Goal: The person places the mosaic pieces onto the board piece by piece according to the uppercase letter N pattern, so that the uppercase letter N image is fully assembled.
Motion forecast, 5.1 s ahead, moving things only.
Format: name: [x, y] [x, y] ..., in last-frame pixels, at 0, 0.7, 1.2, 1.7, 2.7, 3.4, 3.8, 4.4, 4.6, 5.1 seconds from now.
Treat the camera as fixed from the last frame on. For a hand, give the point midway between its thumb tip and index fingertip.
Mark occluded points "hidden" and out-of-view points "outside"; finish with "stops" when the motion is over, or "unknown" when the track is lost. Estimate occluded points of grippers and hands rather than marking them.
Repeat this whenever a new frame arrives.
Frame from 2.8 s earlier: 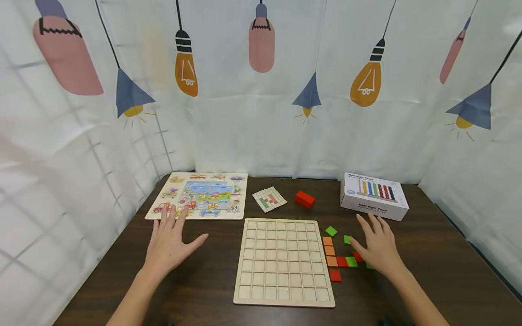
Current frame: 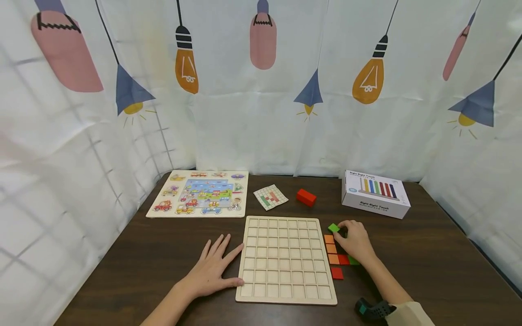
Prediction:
green square mosaic tile: [334, 228] [324, 226] [306, 231] [286, 235] [265, 240] stops
right hand: [331, 233] [319, 231] [301, 235] [281, 240] [260, 244] [258, 245] [257, 245] [260, 243] [262, 241] [280, 236]

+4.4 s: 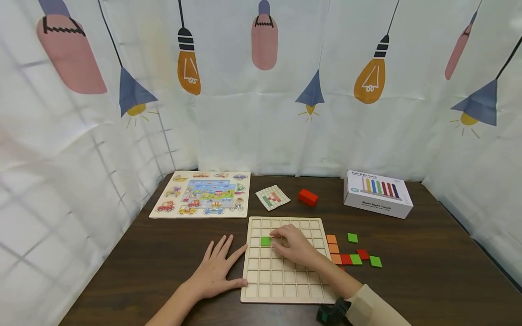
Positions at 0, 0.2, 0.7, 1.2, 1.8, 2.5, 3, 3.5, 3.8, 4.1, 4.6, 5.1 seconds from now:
green square mosaic tile: [352, 237] [352, 237] [352, 237] [352, 237] [352, 237] [352, 237] [352, 237] [351, 236] [347, 236] [338, 233] [318, 233] [301, 237]
right hand: [263, 243] [265, 241] [282, 236] [309, 236] [335, 234] [346, 239] [343, 240] [343, 240] [338, 239] [329, 237] [308, 238] [291, 242]

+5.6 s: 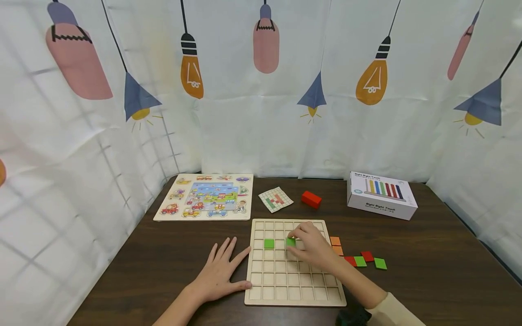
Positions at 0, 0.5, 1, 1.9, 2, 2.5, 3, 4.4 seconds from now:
green square mosaic tile: [290, 242] [278, 246] [270, 252] stops
right hand: [280, 248] [267, 252] [258, 257] [257, 258] [257, 258] [257, 257] [259, 257] [315, 255]

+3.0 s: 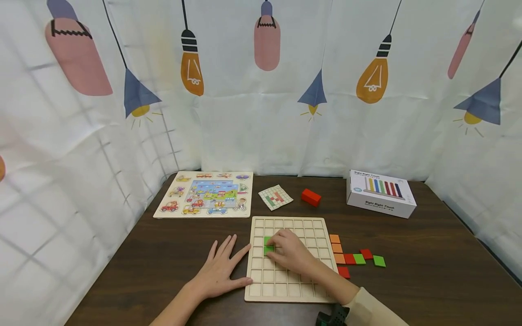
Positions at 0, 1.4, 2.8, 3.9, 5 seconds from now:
green square mosaic tile: [359, 259] hidden [359, 259] [360, 252] [315, 242]
right hand: [259, 254] [315, 252] [354, 262] [353, 259] [308, 247]

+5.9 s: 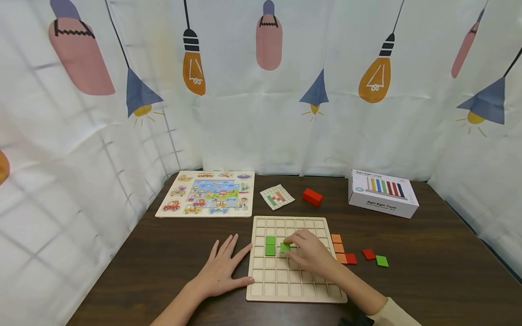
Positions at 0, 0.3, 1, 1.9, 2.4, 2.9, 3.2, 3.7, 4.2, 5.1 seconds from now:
green square mosaic tile: [285, 247] [276, 253] [270, 261] stops
right hand: [276, 253] [268, 258] [261, 266] [261, 268] [262, 267] [275, 258] [288, 253] [316, 250] [341, 251] [372, 259]

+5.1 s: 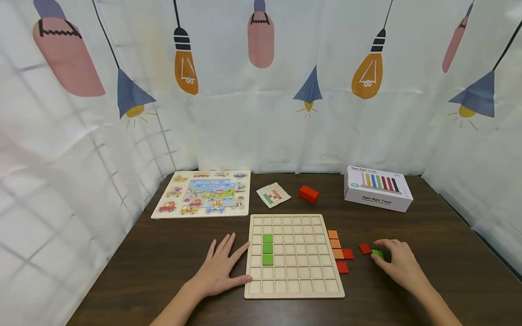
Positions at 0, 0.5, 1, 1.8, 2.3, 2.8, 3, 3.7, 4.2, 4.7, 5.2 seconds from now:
green square mosaic tile: [378, 254] [377, 255] [378, 254] [363, 249] [345, 247] [323, 247] [316, 248] [288, 257] [273, 266] [268, 270] [267, 270]
right hand: [369, 253] [367, 259] [368, 259] [355, 255] [335, 253] [314, 253] [305, 253] [276, 262] [261, 272] [256, 277] [254, 278]

